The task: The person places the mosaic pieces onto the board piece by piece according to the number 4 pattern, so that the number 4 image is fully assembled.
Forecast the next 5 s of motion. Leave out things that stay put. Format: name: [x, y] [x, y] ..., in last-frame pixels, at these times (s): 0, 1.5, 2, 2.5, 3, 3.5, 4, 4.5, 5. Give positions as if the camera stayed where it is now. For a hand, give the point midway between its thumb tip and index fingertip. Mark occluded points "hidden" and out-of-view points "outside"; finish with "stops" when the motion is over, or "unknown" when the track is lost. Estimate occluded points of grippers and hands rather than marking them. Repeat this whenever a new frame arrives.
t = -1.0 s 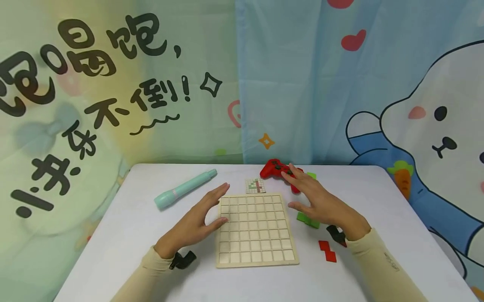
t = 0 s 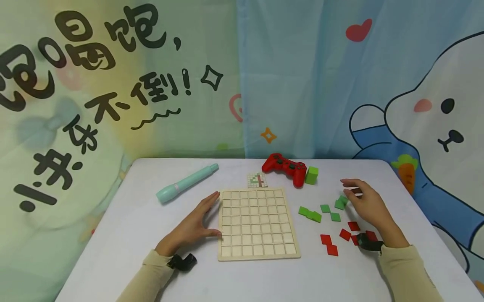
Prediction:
green square mosaic tile: [344, 200] [345, 198] [320, 182] [270, 185] [262, 192] stops
right hand: [345, 185] [349, 198] [325, 184] [278, 184] [268, 190] [266, 192] [277, 181] [321, 179] [324, 194]

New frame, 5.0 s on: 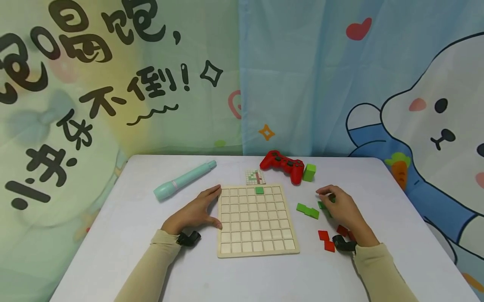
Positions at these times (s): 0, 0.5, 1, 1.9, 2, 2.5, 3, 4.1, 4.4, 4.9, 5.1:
green square mosaic tile: [321, 205] [321, 205] [323, 205] [322, 204] [321, 204] [320, 201] [310, 198] [260, 194] [256, 197] [251, 199] [251, 198]
right hand: [322, 192] [323, 201] [323, 204] [324, 203] [323, 203] [321, 200] [314, 197] [266, 193] [260, 196] [256, 197] [255, 196]

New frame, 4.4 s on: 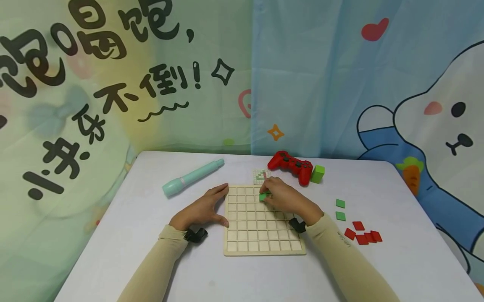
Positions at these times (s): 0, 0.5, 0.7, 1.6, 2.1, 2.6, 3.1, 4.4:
lime green square mosaic tile: [309, 209] [309, 209] [309, 209] [309, 209] [309, 209] [309, 209] [309, 209] [284, 194]
right hand: [267, 196] [263, 197] [263, 196] [327, 183] [318, 199] [315, 208] [315, 210] [292, 195]

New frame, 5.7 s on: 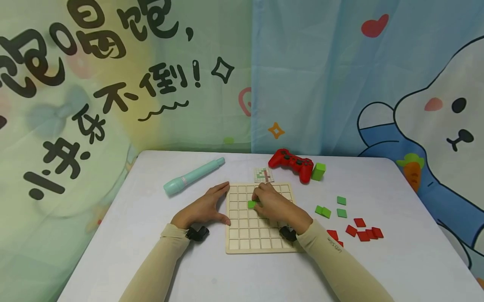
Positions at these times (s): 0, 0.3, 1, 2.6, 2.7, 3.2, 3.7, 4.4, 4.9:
lime green square mosaic tile: [326, 213] [326, 213] hidden [326, 212] [326, 212] [327, 212] [327, 211] [317, 204] [280, 203]
right hand: [259, 203] [259, 203] [307, 180] [327, 211] [328, 211] [330, 212] [330, 212] [319, 205] [285, 204]

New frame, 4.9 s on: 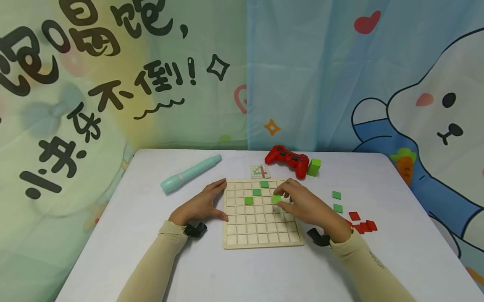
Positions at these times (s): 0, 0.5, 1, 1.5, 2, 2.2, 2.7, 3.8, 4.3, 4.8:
lime green square mosaic tile: [276, 199] [250, 204] [242, 209] stops
right hand: [281, 199] [256, 205] [247, 209] [246, 209] [246, 209] [252, 201] [316, 172] [340, 191] stops

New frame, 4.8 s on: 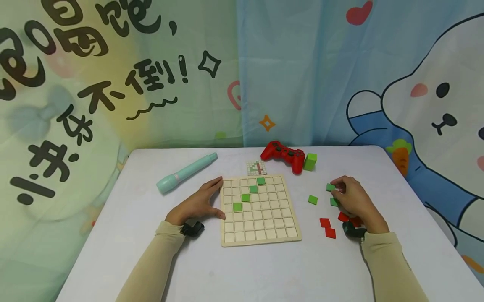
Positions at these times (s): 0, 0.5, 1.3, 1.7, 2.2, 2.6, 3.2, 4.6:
green square mosaic tile: [330, 187] [320, 179] [262, 200] [244, 214] [239, 215] stops
right hand: [334, 186] [324, 180] [268, 200] [251, 212] [246, 215] [245, 216] [270, 195] [313, 194]

